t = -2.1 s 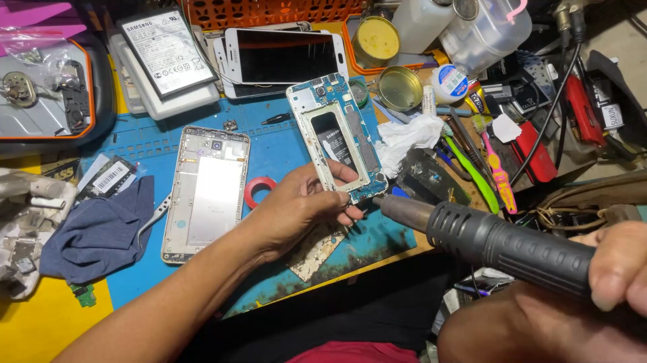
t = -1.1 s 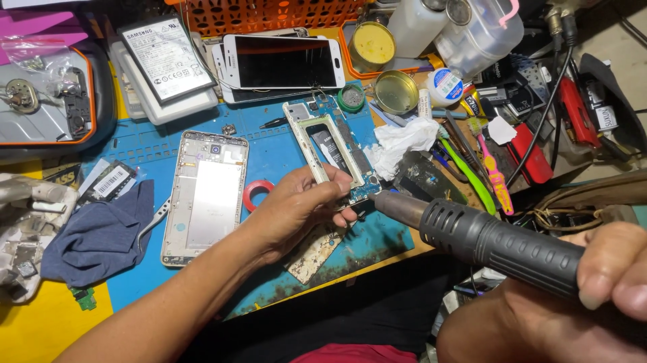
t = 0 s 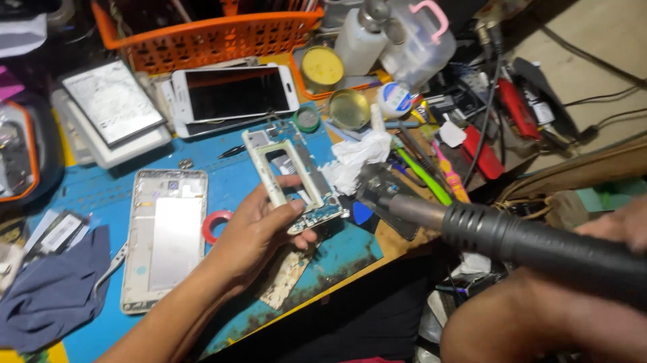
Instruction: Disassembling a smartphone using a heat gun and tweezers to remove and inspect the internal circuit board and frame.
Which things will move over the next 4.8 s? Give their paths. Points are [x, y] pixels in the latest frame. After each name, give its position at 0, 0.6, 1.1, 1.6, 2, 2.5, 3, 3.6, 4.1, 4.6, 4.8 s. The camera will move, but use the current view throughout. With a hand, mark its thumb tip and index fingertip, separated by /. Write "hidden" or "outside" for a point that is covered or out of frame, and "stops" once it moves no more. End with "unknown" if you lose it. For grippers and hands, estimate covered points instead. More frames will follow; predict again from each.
black heat gun: hidden outside [597, 4] [568, 22] [558, 26] stops
phone frame with blue circuit board: [290, 175] [291, 160] [296, 154] [291, 145] [295, 142] [307, 288] [309, 247] [304, 249] [297, 256] stops
crumpled white tissue: [358, 158] [358, 158] [358, 158] [358, 158] [358, 158] [358, 158] [377, 156] [334, 171] [335, 215] [339, 218] [350, 175]
left hand: [303, 202]/[304, 181] [303, 207]/[303, 167] [311, 204]/[312, 168] [310, 203]/[314, 172] [324, 220]/[324, 169] [322, 244]/[352, 257] [321, 206]/[328, 218] [326, 218]/[326, 226] [324, 226]/[325, 242] [324, 235]/[327, 242] [326, 223]/[323, 240]

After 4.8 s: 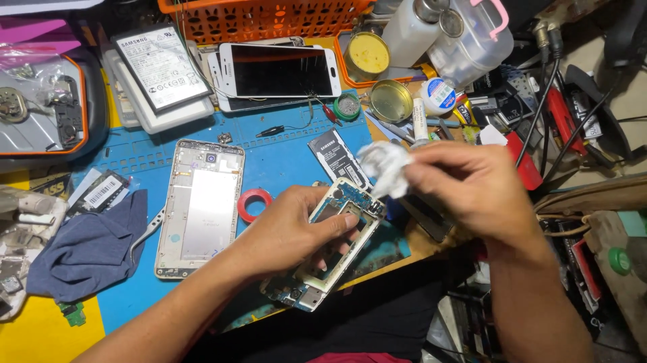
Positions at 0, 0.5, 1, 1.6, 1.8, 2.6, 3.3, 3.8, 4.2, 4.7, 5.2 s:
phone frame with blue circuit board: [329, 244] [329, 240] [325, 241] [332, 239] [332, 239] [330, 244] [333, 245] [342, 238] [349, 230] [344, 236] [355, 260]
crumpled white tissue: [385, 167] [411, 158] [398, 162] stops
left hand: [358, 213]/[352, 229] [354, 213]/[350, 225] [351, 213]/[352, 228] [352, 215]/[354, 227] [352, 215]/[345, 231] [355, 218]/[353, 231] [355, 220]/[342, 237] [356, 219]/[347, 235] [358, 226]/[344, 241] [358, 223]/[348, 237] [362, 228]/[338, 254]
right hand: [408, 173]/[402, 163] [415, 170]/[415, 144] [375, 208]/[372, 201] [377, 211]/[379, 206] [378, 211]/[380, 205] [380, 209]/[376, 192] [373, 208]/[373, 194] [383, 215]/[381, 191] [384, 215]/[383, 194] [380, 211]/[380, 194] [393, 212]/[385, 195]

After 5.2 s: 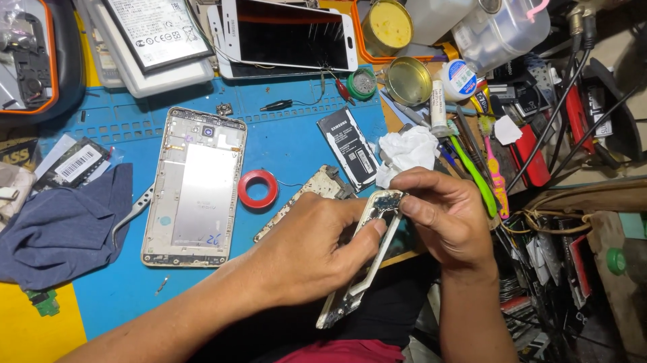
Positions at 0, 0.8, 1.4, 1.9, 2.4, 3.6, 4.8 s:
phone frame with blue circuit board: [364, 254] [367, 262] [367, 262] [364, 259] [360, 262] [318, 143] [296, 123]
left hand: [378, 222]/[350, 248] [385, 241]/[376, 248] [385, 241]/[374, 247] [382, 235]/[360, 249] [380, 236]/[361, 253] [379, 203]/[387, 155] [350, 170]/[353, 151]
right hand: [405, 204]/[397, 185] [406, 207]/[398, 186] [403, 206]/[399, 188] [403, 204]/[409, 198] [404, 212]/[406, 207] [404, 183]/[412, 160] [356, 187]/[363, 173]

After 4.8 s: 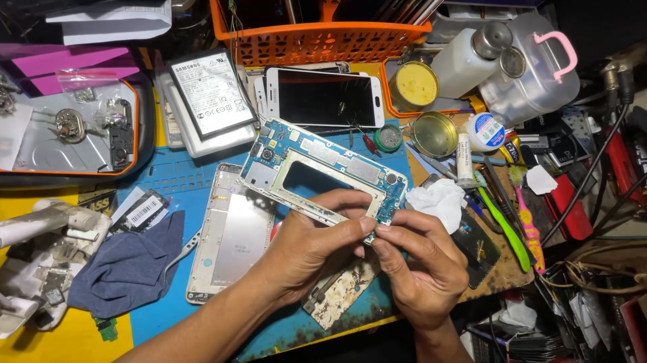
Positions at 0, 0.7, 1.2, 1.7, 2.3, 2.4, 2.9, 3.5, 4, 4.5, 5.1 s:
phone frame with blue circuit board: [323, 179] [324, 179] [308, 173] [287, 174] [290, 189] [296, 190] [323, 194] stops
long metal tweezers: hidden hidden hidden hidden [510, 197] [512, 186] [528, 204] [492, 258] [480, 274] [474, 271] [473, 292]
green toothbrush: [504, 228] [504, 228] [496, 210] [502, 214] [502, 208] stops
left hand: [371, 225]/[376, 204] [377, 228]/[383, 207] [368, 225]/[370, 205] [341, 226]/[344, 205] [343, 247]/[348, 226] [347, 249]/[352, 229] [370, 254]/[376, 231] [370, 256]/[377, 233] [372, 256]/[376, 234] [371, 257]/[377, 235] [372, 258]/[379, 239]
right hand: [377, 242]/[384, 228] [398, 245]/[418, 224] [512, 229]/[505, 214] [511, 229]/[508, 209] [519, 216]/[514, 200] [523, 217]/[515, 203] [536, 208]/[533, 201] [442, 260]/[476, 236] [409, 260]/[472, 227] [406, 263]/[473, 220] [410, 274]/[463, 240]

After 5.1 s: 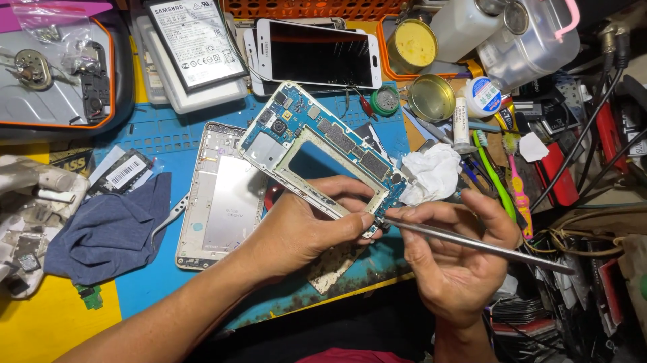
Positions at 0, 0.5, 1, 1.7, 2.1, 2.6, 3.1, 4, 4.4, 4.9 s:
phone frame with blue circuit board: [322, 158] [322, 158] [322, 157] [321, 157] [310, 154] [289, 156] [289, 159] [306, 157] [313, 157] [328, 154]
long metal tweezers: [477, 245] [471, 250] [469, 249] [470, 245] [551, 194] [508, 150] [496, 168] [496, 168] [492, 169] [524, 156]
left hand: [372, 219]/[378, 202] [371, 220]/[379, 204] [371, 221]/[381, 205] [371, 220]/[380, 204] [362, 219]/[367, 201] [339, 209]/[343, 191] [339, 211]/[345, 193] [361, 216]/[364, 202] [368, 217]/[370, 201] [378, 216]/[382, 195]
right hand: [410, 235]/[465, 198] [406, 233]/[434, 230] [404, 232]/[432, 229] [408, 231]/[435, 227] [498, 195]/[494, 172] [508, 168]/[509, 155] [622, 173]/[596, 151] outside [481, 198]/[492, 178] [523, 203]/[533, 168]

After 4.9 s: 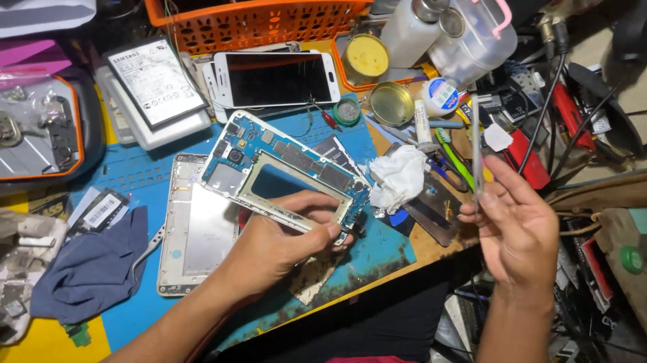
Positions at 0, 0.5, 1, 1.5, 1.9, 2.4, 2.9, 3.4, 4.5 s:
phone frame with blue circuit board: [285, 175] [255, 160] [179, 117] [103, 88] [118, 93] [121, 96] [103, 92] [86, 87] [161, 106]
long metal tweezers: [476, 153] [484, 150] [501, 169] [477, 145] [479, 160] stops
black Samsung battery: [336, 156] [336, 156] [336, 156] [336, 156] [336, 156] [336, 156] [336, 156] [346, 172] [408, 164]
left hand: [338, 229]/[344, 207] [318, 213]/[325, 189] [263, 168]/[265, 142] [211, 140]/[210, 110] [222, 141]/[219, 115] [225, 144]/[222, 118] [213, 139]/[209, 112] [207, 132]/[200, 103] [248, 155]/[246, 131]
right hand: [484, 198]/[491, 162] [462, 192]/[472, 174] [474, 187]/[481, 166] [458, 170]/[463, 157] [331, 168]/[322, 154] [324, 117]/[331, 114] [329, 133]/[333, 120] [344, 171]/[356, 136] [389, 160]/[393, 138]

